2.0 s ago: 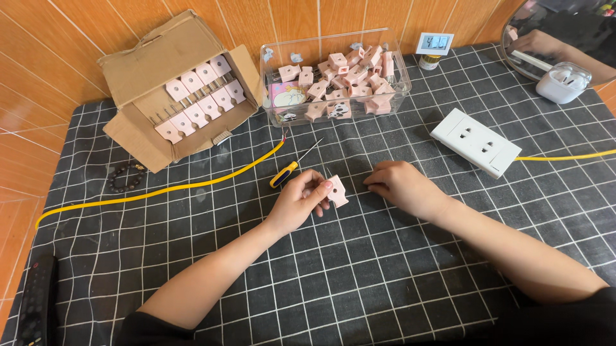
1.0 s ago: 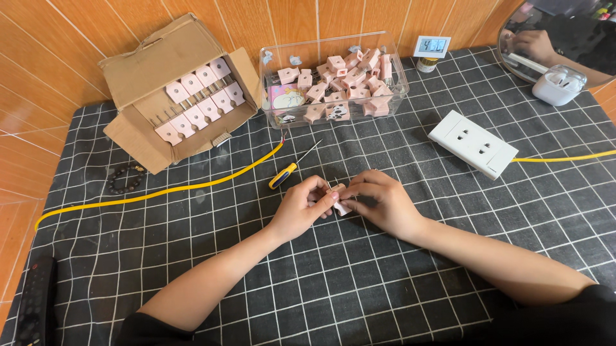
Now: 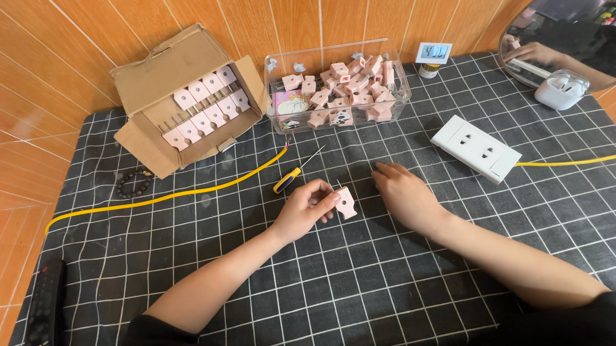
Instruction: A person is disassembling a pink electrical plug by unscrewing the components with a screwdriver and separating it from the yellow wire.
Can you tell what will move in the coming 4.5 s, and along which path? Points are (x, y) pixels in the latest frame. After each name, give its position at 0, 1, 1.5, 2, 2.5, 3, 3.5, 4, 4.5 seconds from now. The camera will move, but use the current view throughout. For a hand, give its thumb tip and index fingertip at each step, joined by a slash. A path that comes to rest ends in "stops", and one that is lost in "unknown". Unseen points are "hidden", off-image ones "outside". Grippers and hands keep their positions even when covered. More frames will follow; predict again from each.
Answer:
pink electrical plug: (346, 202) (346, 204) (351, 215) (350, 213) stops
left hand: (339, 197)/(336, 201) (341, 200)/(337, 202) (345, 208)/(341, 210) (344, 206)/(340, 209) (344, 207)/(340, 206) (346, 206)/(339, 203) (343, 204)/(339, 204) (345, 204)/(342, 206) (343, 199)/(341, 202)
right hand: (378, 184)/(373, 175) (387, 186)/(388, 187) (350, 205)/(345, 209) (355, 192)/(348, 202) (348, 217)/(342, 202) (347, 214)/(342, 199) (352, 199)/(343, 200) (352, 201)/(344, 202) (352, 200)/(342, 205)

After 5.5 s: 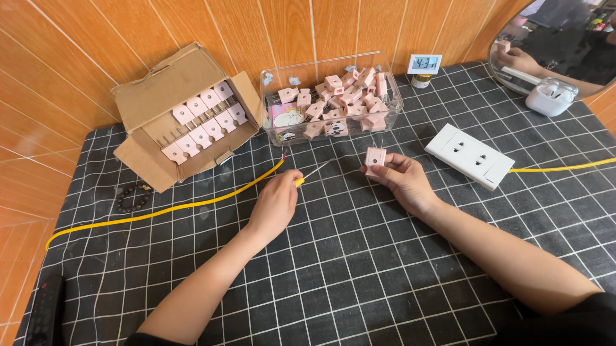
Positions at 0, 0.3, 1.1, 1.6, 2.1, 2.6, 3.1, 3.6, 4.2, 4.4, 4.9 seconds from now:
pink electrical plug: (375, 160) (373, 161) (369, 164) (364, 168) (364, 175) (363, 175) (366, 167) (365, 167) (362, 174) stops
yellow and blue screwdriver: (300, 181) (311, 184) (322, 195) (326, 198) (325, 199) (324, 195) (316, 190) (324, 197) (328, 202) (325, 204) (324, 198)
left hand: (293, 185)/(301, 176) (311, 190)/(310, 178) (319, 200)/(323, 191) (324, 203)/(327, 196) (325, 204)/(330, 195) (323, 199)/(327, 191) (318, 195)/(316, 182) (324, 203)/(325, 193) (328, 209)/(327, 199) (331, 209)/(324, 199) (325, 205)/(330, 200)
right hand: (369, 167)/(371, 161) (369, 168)/(370, 162) (364, 173)/(366, 165) (359, 180)/(362, 168) (357, 188)/(366, 177) (358, 186)/(365, 175) (362, 175)/(362, 169) (362, 177)/(363, 169) (358, 187)/(365, 175) stops

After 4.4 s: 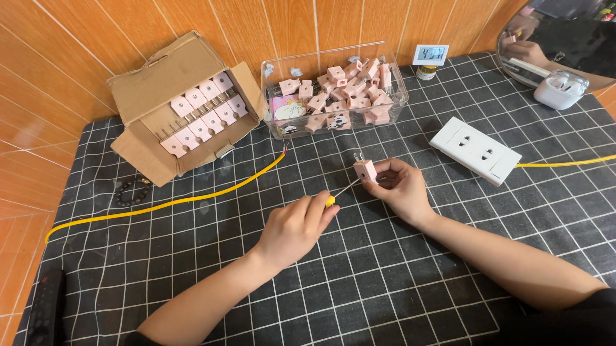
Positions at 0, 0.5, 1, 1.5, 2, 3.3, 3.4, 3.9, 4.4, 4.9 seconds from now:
left hand: (334, 206)/(328, 196) (328, 202)/(333, 197) (332, 200)/(340, 197) (325, 199)/(328, 189) (333, 204)/(345, 200) (324, 203)/(336, 190) (326, 205)/(346, 203) (330, 205)/(343, 200) (333, 206)/(342, 190) (328, 206)/(339, 196)

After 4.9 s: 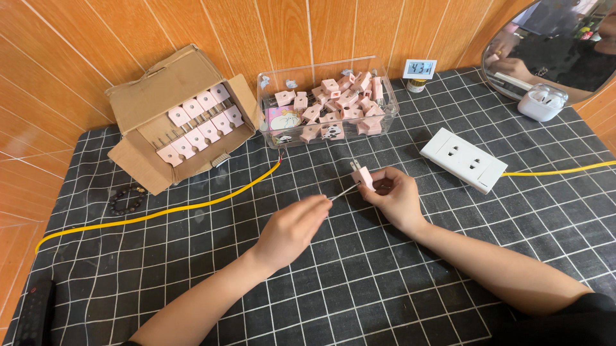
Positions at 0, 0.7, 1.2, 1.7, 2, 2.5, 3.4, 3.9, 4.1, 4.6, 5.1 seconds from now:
pink electrical plug: (363, 178) (366, 179) (362, 186) (376, 170) (362, 187) (317, 196) hidden hidden hidden (163, 121) (167, 123)
yellow and blue screwdriver: (329, 201) (323, 208) (329, 207) (324, 202) (316, 206) (313, 204) (305, 199) stops
left hand: (323, 213)/(333, 203) (321, 215)/(330, 198) (314, 217)/(330, 202) (319, 205)/(323, 197) (319, 207)/(321, 186) (314, 203)/(310, 191) (174, 134)/(173, 132) (175, 132)/(173, 130) (178, 129)/(175, 130) (185, 138)/(183, 130) (282, 107)/(287, 108)
right hand: (357, 189)/(365, 180) (363, 188)/(374, 178) (356, 196)/(365, 186) (369, 179)/(377, 169) (353, 197)/(362, 181) (344, 218)/(342, 199) (347, 213)/(343, 210) stops

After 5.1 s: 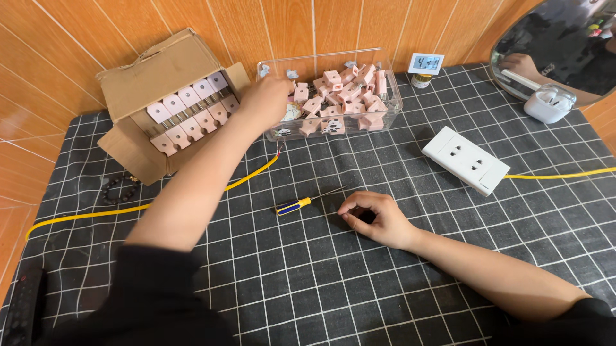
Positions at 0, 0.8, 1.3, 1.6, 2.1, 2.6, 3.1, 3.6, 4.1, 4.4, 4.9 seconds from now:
yellow and blue screwdriver: (304, 202) (304, 202) (304, 202) (329, 201) (294, 198) (304, 188) (300, 195) (303, 198) (308, 208) stops
pink electrical plug: hidden hidden (349, 198) (367, 180) (363, 173) stops
left hand: (280, 99)/(285, 100) (283, 71)/(280, 61) (348, 220)/(349, 190) (318, 216)/(322, 197) (285, 182)/(288, 176) (302, 196)/(303, 180) (300, 195)/(303, 183) (303, 200)/(307, 187) (310, 209)/(314, 198) (309, 207)/(314, 196) (313, 211)/(317, 199)
right hand: (342, 214)/(339, 214) (344, 215)/(339, 215) (345, 205)/(338, 188) (366, 181)/(360, 164) (367, 169)/(358, 164) (367, 175)/(354, 164) (372, 171)/(359, 164) (363, 183)/(353, 167) (362, 178)/(357, 168) (357, 183)/(354, 168) (358, 185)/(359, 168)

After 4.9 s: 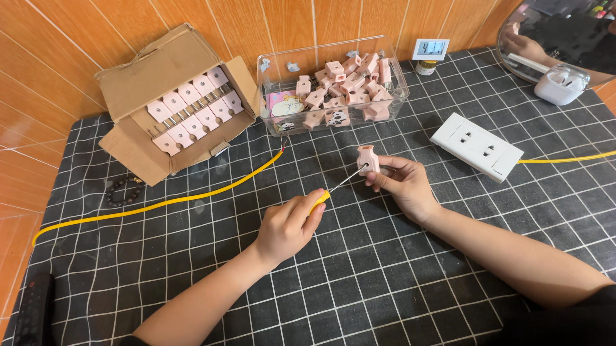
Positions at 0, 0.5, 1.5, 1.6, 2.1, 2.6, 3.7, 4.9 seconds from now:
left hand: (321, 204)/(325, 192) (318, 203)/(325, 193) (327, 206)/(331, 197) (331, 211)/(334, 201) (324, 200)/(322, 183) (307, 191)/(319, 188) (314, 193)/(318, 176) (313, 196)/(317, 178)
right hand: (366, 176)/(366, 159) (369, 181)/(378, 160) stops

